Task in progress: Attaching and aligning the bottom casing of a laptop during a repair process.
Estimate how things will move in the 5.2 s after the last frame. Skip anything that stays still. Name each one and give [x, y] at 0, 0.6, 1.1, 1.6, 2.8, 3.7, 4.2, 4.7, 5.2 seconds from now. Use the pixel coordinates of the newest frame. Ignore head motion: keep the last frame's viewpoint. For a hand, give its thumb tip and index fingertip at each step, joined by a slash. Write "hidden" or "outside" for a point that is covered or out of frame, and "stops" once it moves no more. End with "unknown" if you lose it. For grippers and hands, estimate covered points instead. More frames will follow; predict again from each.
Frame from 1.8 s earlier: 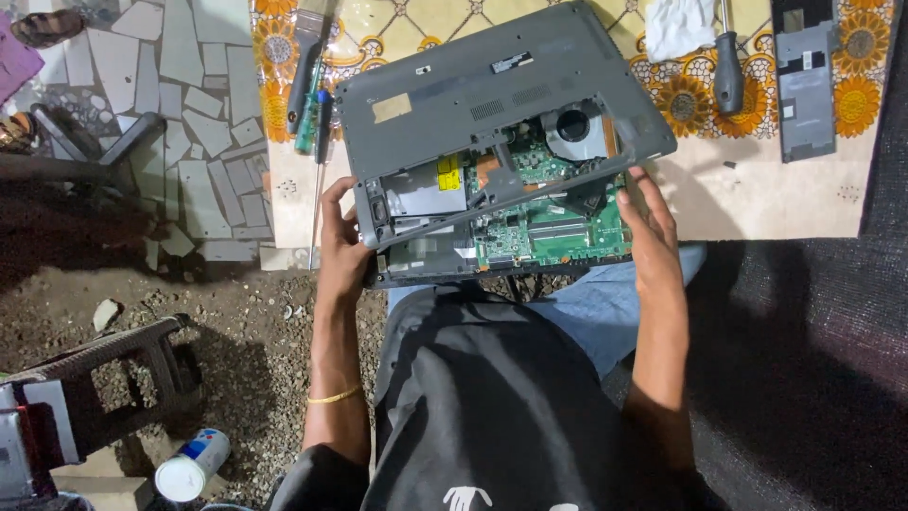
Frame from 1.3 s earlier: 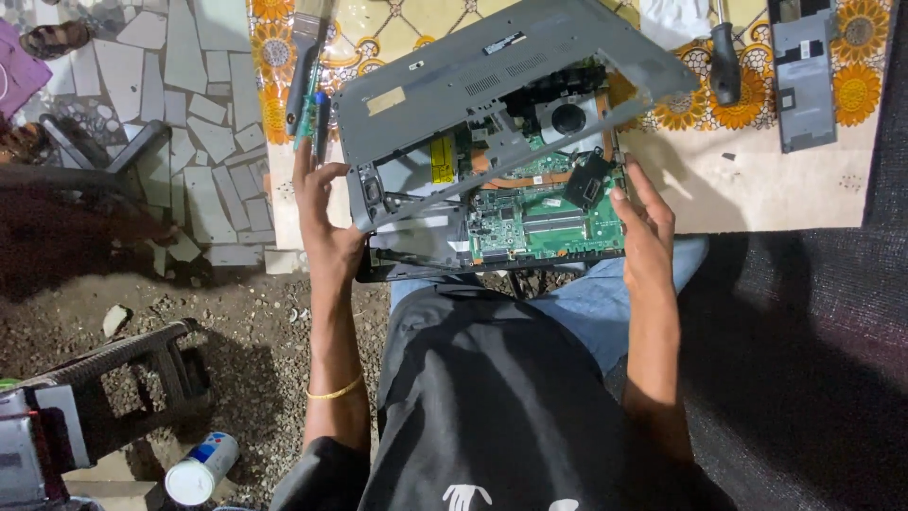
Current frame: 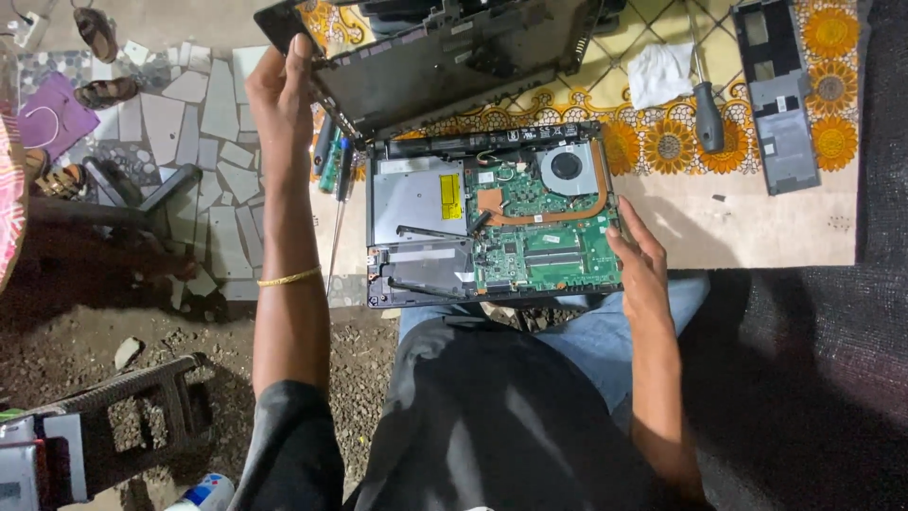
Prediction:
gray laptop bottom casing: [447, 60] [448, 60] [450, 57] [451, 59] [449, 58] [450, 54] [523, 65] [541, 159] [518, 208]
laptop body with exposed motherboard: [491, 216] [491, 216] [491, 216] [491, 216] [501, 200] [516, 202] stops
small black speaker module: [490, 60] [475, 61] [477, 62] [477, 62] [479, 52] [493, 45] [539, 154] [567, 220] [585, 265]
left hand: [299, 45]/[324, 52] [298, 39]/[322, 37] [299, 40]/[325, 48] [300, 42]/[321, 58] [293, 25]/[317, 19] [303, 31]/[331, 28] [364, 76]/[375, 76] [389, 235]/[407, 204] [421, 312]/[413, 278]
right hand: [609, 237]/[618, 203] [608, 235]/[619, 201] [609, 235]/[619, 200] [606, 238]/[616, 203] [630, 265]/[638, 263] [640, 229]/[641, 232] [530, 115]/[549, 95] [591, 239]/[570, 232] [586, 259]/[602, 235]

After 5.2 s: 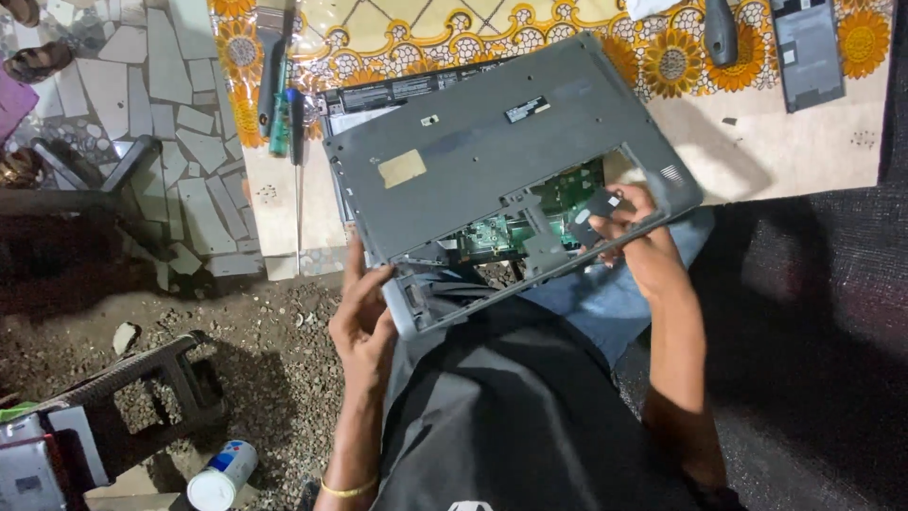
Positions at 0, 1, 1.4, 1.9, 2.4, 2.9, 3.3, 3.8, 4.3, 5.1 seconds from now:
gray laptop bottom casing: [504, 170] [501, 148] [501, 148] [505, 142] [504, 149] [477, 147] [470, 148] [464, 146] [471, 153] [483, 128]
small black speaker module: [592, 217] [589, 196] [587, 190] [582, 194] [582, 200] [576, 196] [567, 199] [569, 205] [575, 209] [592, 206]
left hand: [402, 307]/[388, 271] [393, 287]/[375, 237] [394, 284]/[374, 233] [383, 276]/[367, 225] [385, 281]/[368, 230] [351, 259]/[339, 210] [348, 246]/[330, 203] [342, 231]/[320, 192] [341, 238]/[321, 206] [347, 228]/[312, 177]
right hand: [589, 217]/[606, 186] [617, 210]/[623, 191] [587, 189]/[600, 169] [575, 194]/[589, 175] [638, 177]/[632, 169] [647, 198]/[657, 174] [626, 213]/[639, 191] [614, 216]/[623, 193] [622, 217]/[632, 197] [659, 211]/[666, 184]

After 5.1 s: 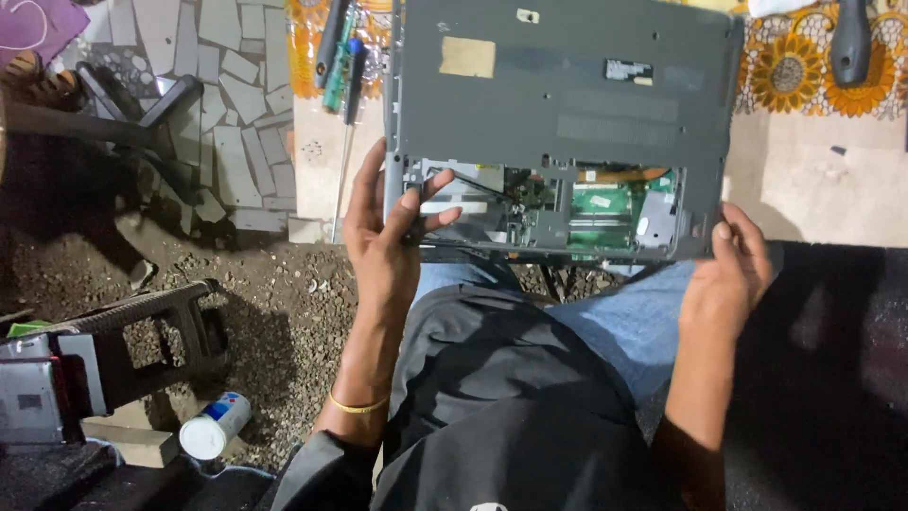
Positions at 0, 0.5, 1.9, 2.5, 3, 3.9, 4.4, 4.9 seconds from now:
gray laptop bottom casing: [560, 121] [594, 126] [593, 127] [589, 129] [559, 158] [540, 143] [537, 143] [530, 141]
small black speaker module: [655, 217] [666, 228] [662, 221] [661, 221] [654, 221] [633, 207] stops
left hand: [412, 195]/[385, 140] [434, 184]/[435, 148] [480, 250]/[482, 214] [492, 201]/[475, 206] [397, 208]/[395, 197] [405, 193]/[386, 177] [409, 193]/[390, 181] [399, 189]/[382, 180]
right hand: [719, 235]/[731, 209] [732, 149]/[731, 133] [736, 143]/[734, 119] [732, 143]/[733, 119] [700, 150]/[708, 126] [677, 159]/[698, 130] [608, 200]/[706, 118] [625, 212]/[692, 144]

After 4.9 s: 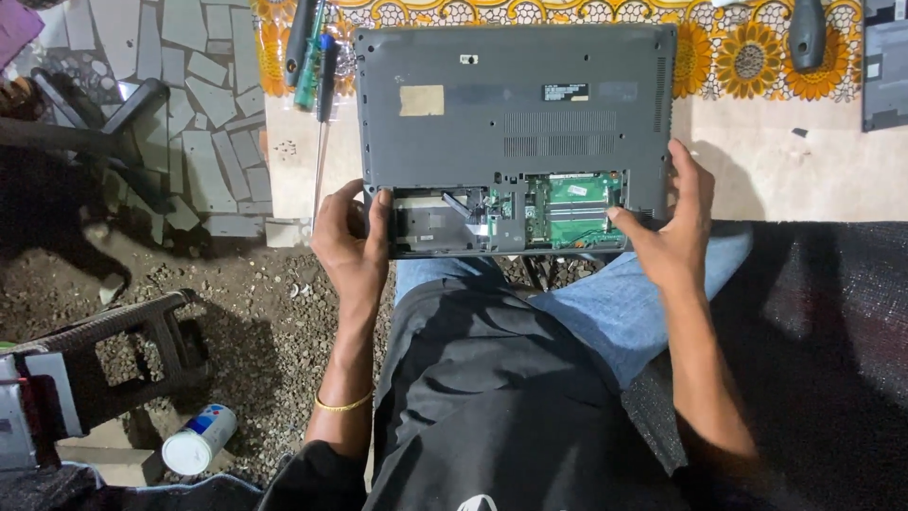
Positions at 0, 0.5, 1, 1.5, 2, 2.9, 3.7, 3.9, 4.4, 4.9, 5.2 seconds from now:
gray laptop bottom casing: [515, 139] [517, 139] [512, 137] [534, 136] [580, 79] outside [521, 220] [524, 222] [536, 228] [535, 227] [530, 219]
small black speaker module: [619, 203] hidden hidden hidden hidden outside [755, 105] [753, 107] [725, 117] [728, 115] [698, 120]
left hand: [382, 191]/[363, 182] [382, 189]/[365, 174] [377, 188]/[363, 161] [357, 195]/[355, 149] [381, 116]/[369, 86] outside [299, 207]/[321, 205] [302, 211]/[324, 207] [314, 211]/[339, 207] [327, 210]/[348, 209] [324, 207]/[348, 204]
right hand: [610, 208]/[674, 139] [635, 200]/[678, 163] [634, 193]/[670, 161] [705, 180]/[719, 139] [876, 85]/[779, 54] [667, 41]/[675, 19] [821, 77]/[856, 6] [811, 72]/[805, 31] [775, 81]/[831, 29] [681, 163]/[786, 75] [654, 173]/[769, 86]

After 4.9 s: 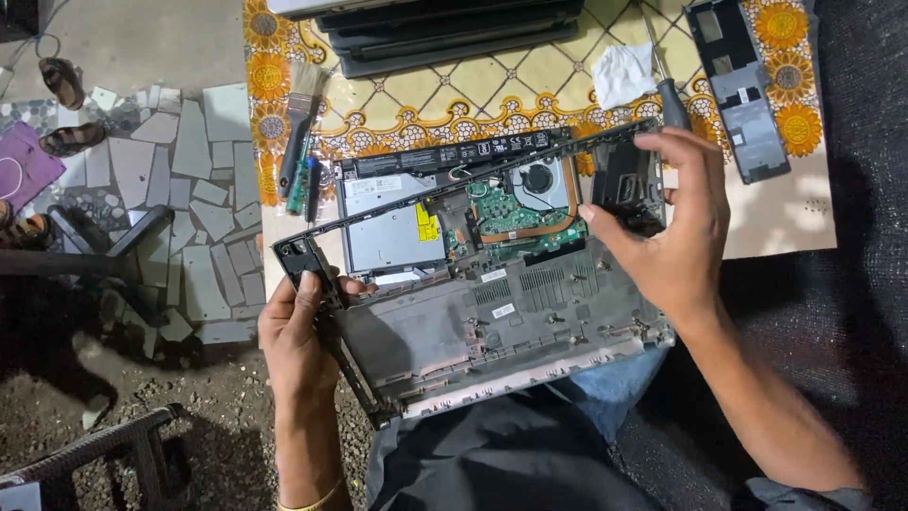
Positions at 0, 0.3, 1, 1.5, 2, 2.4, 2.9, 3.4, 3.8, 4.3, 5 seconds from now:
gray laptop bottom casing: [490, 277] [484, 270] [477, 266] [478, 263] [486, 272] [485, 282] [488, 284] [498, 284] [491, 286] [497, 286] [498, 277]
small black speaker module: [620, 173] [602, 179] [627, 157] [651, 158] [625, 193] [624, 201] [619, 206] [624, 197] [657, 201] [701, 152] [707, 199]
left hand: [307, 278]/[325, 276] [304, 276]/[325, 271] [303, 272]/[322, 268] [298, 270]/[318, 268] [308, 274]/[329, 271] [315, 279]/[337, 275] [317, 277]/[339, 274] [323, 270]/[344, 272] [325, 267]/[345, 265] [329, 267]/[347, 269] [330, 257]/[344, 250]
right hand: [592, 212]/[642, 141] [576, 221]/[636, 150] [644, 177]/[644, 168] [654, 188]/[669, 179] [642, 211]/[657, 206] [652, 217]/[660, 213] [646, 222]/[660, 207] [608, 235]/[653, 153] [644, 214]/[685, 193] [690, 162]/[743, 134] [703, 200]/[748, 177]

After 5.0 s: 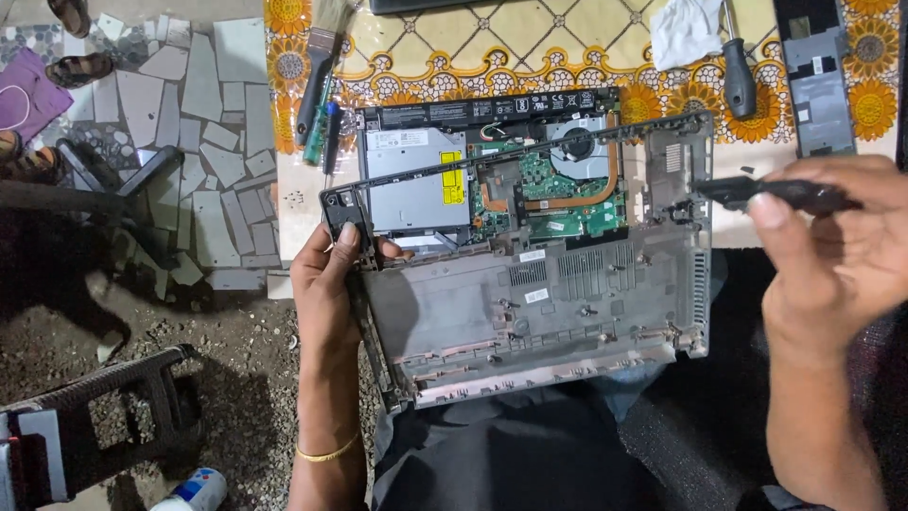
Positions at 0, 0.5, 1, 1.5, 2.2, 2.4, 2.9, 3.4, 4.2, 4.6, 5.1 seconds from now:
gray laptop bottom casing: [525, 263] [545, 218] [535, 232] [535, 269] [540, 163] [565, 3] [532, 126] [488, 192] [483, 193] [489, 191] [493, 197]
small black speaker module: [773, 194] [564, 258] [563, 264] [613, 195] [575, 147] [563, 133] [531, 94] [500, 155] [502, 165] stops
left hand: [350, 230]/[364, 223] [347, 197]/[361, 202] [363, 203]/[373, 205] [368, 228]/[377, 226] [277, 110]/[288, 108] outside [312, 217]/[334, 155] [339, 274]/[324, 232] [364, 283]/[346, 234] [384, 257]/[348, 218] [394, 168]/[352, 128]
right hand: [766, 195]/[828, 174] [567, 272]/[557, 270] [566, 273]/[547, 262] [614, 203]/[604, 181] [799, 91]/[839, 36] outside [708, 150]/[729, 136] [642, 251]/[644, 233] [650, 188]/[662, 164] [571, 135]/[609, 86] [585, 170]/[621, 119]

